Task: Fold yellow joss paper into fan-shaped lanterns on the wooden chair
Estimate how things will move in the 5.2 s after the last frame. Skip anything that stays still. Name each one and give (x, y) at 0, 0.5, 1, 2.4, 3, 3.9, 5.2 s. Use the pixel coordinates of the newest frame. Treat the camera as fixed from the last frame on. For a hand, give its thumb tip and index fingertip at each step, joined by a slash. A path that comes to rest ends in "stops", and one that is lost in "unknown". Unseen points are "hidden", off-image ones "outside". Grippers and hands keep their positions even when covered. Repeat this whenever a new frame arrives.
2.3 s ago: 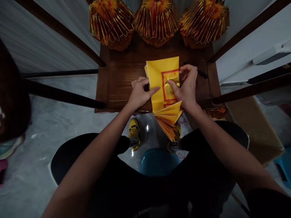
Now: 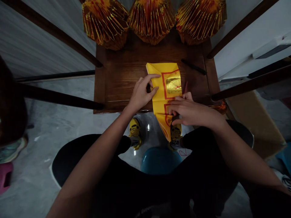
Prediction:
tied bundle of yellow joss paper: (165, 98) (169, 96) (166, 99) (165, 99) (168, 95) (172, 96) (171, 93)
left hand: (162, 88)/(158, 73) (154, 84)/(158, 85) (163, 89)/(160, 80) (164, 87)/(153, 73) (166, 88)/(151, 62) (158, 84)/(162, 91) (160, 78)/(151, 63)
right hand: (170, 119)/(173, 117) (174, 74)/(178, 72) (171, 117)/(170, 111) (170, 123)/(176, 121) (173, 76)/(178, 67) (179, 77)/(183, 76) (177, 70)/(180, 66)

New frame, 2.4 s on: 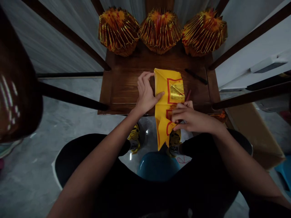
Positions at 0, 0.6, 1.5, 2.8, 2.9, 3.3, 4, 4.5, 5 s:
tied bundle of yellow joss paper: (168, 104) (172, 100) (175, 101) (174, 98) (173, 98) (172, 92) (176, 88) stops
left hand: (167, 92)/(158, 78) (170, 93)/(157, 69) (162, 89)/(166, 96) (165, 83)/(157, 69) (171, 90)/(164, 73) (173, 97)/(179, 88) (172, 88)/(169, 90) (168, 85)/(157, 75) (167, 89)/(162, 72)
right hand: (172, 127)/(178, 125) (177, 83)/(182, 74) (183, 83)/(186, 83) (180, 77)/(184, 74) (178, 76)/(182, 71) (175, 104)/(173, 100) (179, 77)/(182, 69) (177, 118)/(180, 114) (177, 75)/(185, 62)

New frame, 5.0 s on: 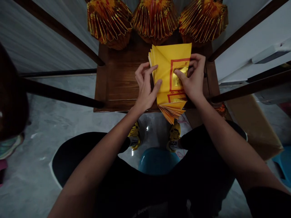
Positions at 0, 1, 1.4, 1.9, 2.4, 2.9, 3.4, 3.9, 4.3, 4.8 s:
left hand: (163, 83)/(158, 66) (157, 80)/(166, 86) (164, 82)/(159, 77) (161, 85)/(168, 86) (169, 85)/(161, 87) (167, 85)/(159, 74) (168, 84)/(160, 85) (167, 86)/(163, 81) (169, 87)/(159, 90) (170, 88)/(160, 80)
right hand: (174, 69)/(183, 54) (182, 74)/(179, 75) (174, 97)/(177, 92) (176, 115)/(180, 111) (179, 69)/(186, 57) (179, 109)/(184, 105) (184, 71)/(187, 64) (183, 97)/(186, 96) (189, 67)/(190, 64) (179, 106)/(183, 104)

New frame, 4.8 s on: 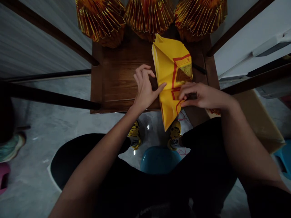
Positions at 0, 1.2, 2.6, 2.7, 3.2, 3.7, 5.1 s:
tied bundle of yellow joss paper: (171, 81) (172, 75) (173, 70) (171, 69) (173, 75) (172, 64) (141, 77)
left hand: (167, 86)/(157, 78) (163, 83)/(150, 73) (164, 81)/(159, 84) (166, 81)/(159, 85) (165, 81)/(159, 84) (158, 76)/(159, 85) (147, 99)/(125, 87)
right hand: (178, 105)/(182, 103) (183, 78)/(189, 81) (185, 60)/(198, 61) (188, 64)/(202, 60) (175, 105)/(177, 103) (187, 60)/(184, 62) (155, 92)/(148, 82)

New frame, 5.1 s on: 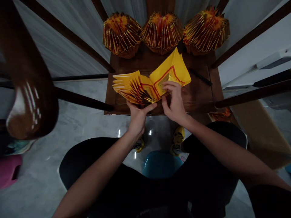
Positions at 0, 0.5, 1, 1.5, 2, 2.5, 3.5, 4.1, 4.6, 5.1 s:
tied bundle of yellow joss paper: (152, 85) (151, 82) (151, 86) (150, 88) (148, 86) (147, 84) (148, 88) (155, 109) (156, 91) (162, 77)
left hand: (156, 104)/(137, 92) (143, 91)/(115, 81) (129, 86)/(121, 83) (126, 90)/(115, 87) (153, 100)/(151, 87) (140, 92)/(142, 83) (127, 94)/(132, 83) (121, 121)/(134, 111) (128, 97)/(125, 94) (120, 80)/(118, 74)
right hand: (164, 98)/(158, 89) (150, 108)/(143, 95) (164, 94)/(162, 84) (163, 98)/(164, 84) (160, 99)/(163, 88) (162, 97)/(169, 74) (166, 102)/(166, 86) (188, 113)/(175, 107) (184, 83)/(189, 80) (197, 63)/(204, 58)

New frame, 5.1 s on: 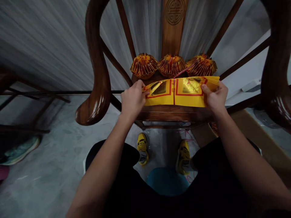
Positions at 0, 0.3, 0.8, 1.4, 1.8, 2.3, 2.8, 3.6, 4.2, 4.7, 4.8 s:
tied bundle of yellow joss paper: (175, 91) (168, 99) (169, 109) (170, 109) (169, 109) (162, 108) (164, 106) (163, 105) stops
left hand: (145, 92)/(143, 88) (139, 101)/(145, 96) (162, 121)/(158, 109) (169, 113)/(168, 108) (169, 113)/(167, 108) (167, 113)/(158, 101) (163, 111)/(160, 99) (162, 110)/(158, 99) (161, 109)/(158, 99) (160, 107)/(157, 98) (160, 106)/(157, 98)
right hand: (200, 84)/(204, 81) (195, 107)/(195, 107) (184, 118)/(190, 115) (190, 100)/(189, 105) (200, 98)/(202, 96) (198, 97)/(194, 98) (201, 97)/(199, 97) (200, 96)/(197, 97) (202, 117)/(195, 112) unknown

